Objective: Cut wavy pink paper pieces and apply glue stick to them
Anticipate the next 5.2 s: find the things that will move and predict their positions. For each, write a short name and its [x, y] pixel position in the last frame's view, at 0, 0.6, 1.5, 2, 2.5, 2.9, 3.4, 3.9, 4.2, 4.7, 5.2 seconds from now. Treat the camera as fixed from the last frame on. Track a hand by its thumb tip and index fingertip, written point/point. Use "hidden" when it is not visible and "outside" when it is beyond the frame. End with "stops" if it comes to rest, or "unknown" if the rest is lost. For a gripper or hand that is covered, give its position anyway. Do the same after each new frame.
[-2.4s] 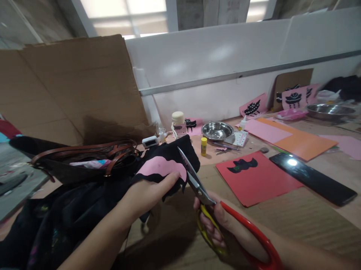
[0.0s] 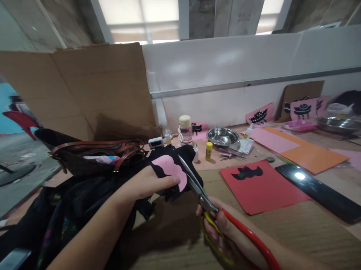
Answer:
wavy pink paper on black backing: [171, 169] [172, 169] [172, 167] [173, 170] [175, 174] [177, 175] [175, 174] [175, 174] [175, 171] [177, 178] [177, 178]
black fabric: [178, 154] [181, 155] [180, 153] [184, 156] [188, 159] [188, 159] [189, 161] [190, 161] [188, 160] [189, 166] [190, 167]
left hand: [182, 178]/[175, 177] [182, 179]/[174, 180] [176, 167]/[171, 174] [177, 171]/[166, 180] [180, 175]/[175, 178] [183, 179]/[176, 182] [182, 176]/[176, 180] [182, 175]/[176, 178] [177, 163]/[174, 167] [181, 170]/[177, 171] [181, 171]/[177, 171]

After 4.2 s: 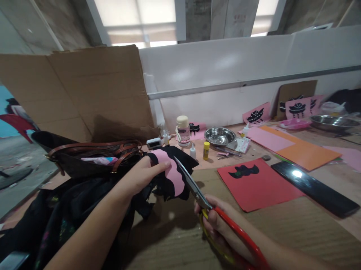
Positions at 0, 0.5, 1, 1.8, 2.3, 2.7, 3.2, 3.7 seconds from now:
wavy pink paper on black backing: [172, 170] [174, 177] [174, 177] [174, 179] [177, 185] [176, 186] [175, 178] [178, 186]
left hand: [174, 163]/[172, 167] [178, 169]/[175, 170] [178, 170]/[174, 171] [179, 172]/[173, 172] [182, 178]/[176, 173] [181, 178]/[176, 174] [179, 165]/[172, 168] [182, 172]/[176, 169]

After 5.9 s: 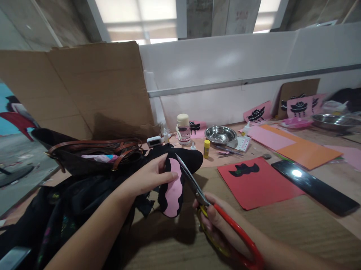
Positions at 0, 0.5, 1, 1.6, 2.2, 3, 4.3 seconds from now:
red and yellow handled scissors: [205, 202] [205, 203] [205, 202] [205, 201] [205, 202] [206, 202] [223, 167]
wavy pink paper on black backing: [174, 188] [174, 187] [169, 184] [168, 187] [168, 186] [168, 188] [186, 175]
black fabric: [191, 160] [191, 161] [190, 164] [191, 172] [189, 177] [182, 186] [178, 180]
left hand: [181, 174]/[178, 164] [181, 175]/[180, 163] [175, 173]/[180, 160] [176, 177]/[178, 152] [175, 176]/[177, 152] [175, 182]/[182, 157] [183, 162]/[176, 128]
right hand: [208, 203]/[194, 210] [208, 208]/[195, 211] [209, 205]/[194, 209] [204, 203]/[194, 209] [205, 207]/[195, 209] [204, 203]/[194, 206] [215, 172]/[210, 164]

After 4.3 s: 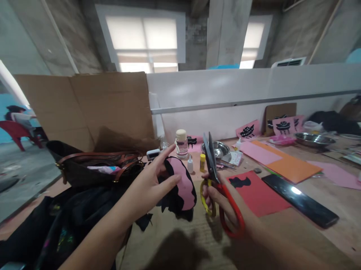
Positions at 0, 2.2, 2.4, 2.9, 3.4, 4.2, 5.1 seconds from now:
red and yellow handled scissors: [214, 178] [256, 135] [239, 146] [226, 141] [206, 153] [207, 153] [219, 145]
wavy pink paper on black backing: [184, 184] [207, 145] [213, 160] [198, 158] [175, 149] [186, 149] [202, 151]
left hand: [182, 172]/[176, 144] [183, 136]/[192, 124] [199, 144]/[200, 135] [198, 136]/[194, 143] [174, 123]/[166, 133] [184, 130]/[177, 139] [212, 155]/[208, 149]
right hand: [208, 182]/[204, 175] [228, 143]/[228, 132] [221, 153]/[220, 142] [215, 150]/[208, 138] [199, 164]/[191, 152] [212, 168]/[195, 155] [206, 158]/[205, 146]

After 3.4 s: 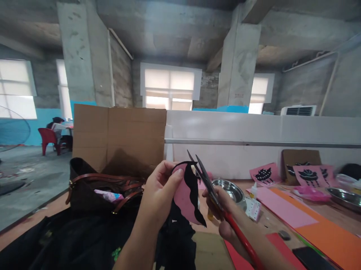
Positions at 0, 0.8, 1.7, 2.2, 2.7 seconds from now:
red and yellow handled scissors: [217, 201] [218, 204] [230, 196] [255, 188] [253, 193]
wavy pink paper on black backing: [186, 195] [196, 196] [213, 200] [221, 193] [208, 192]
left hand: [187, 168]/[179, 175] [195, 175]/[188, 183] [223, 207]/[219, 199] [244, 245]/[235, 226] [229, 196]/[235, 198]
right hand: [208, 215]/[200, 195] [224, 228]/[204, 202] [216, 209]/[215, 193] [229, 189]/[230, 178] [228, 198]/[228, 183]

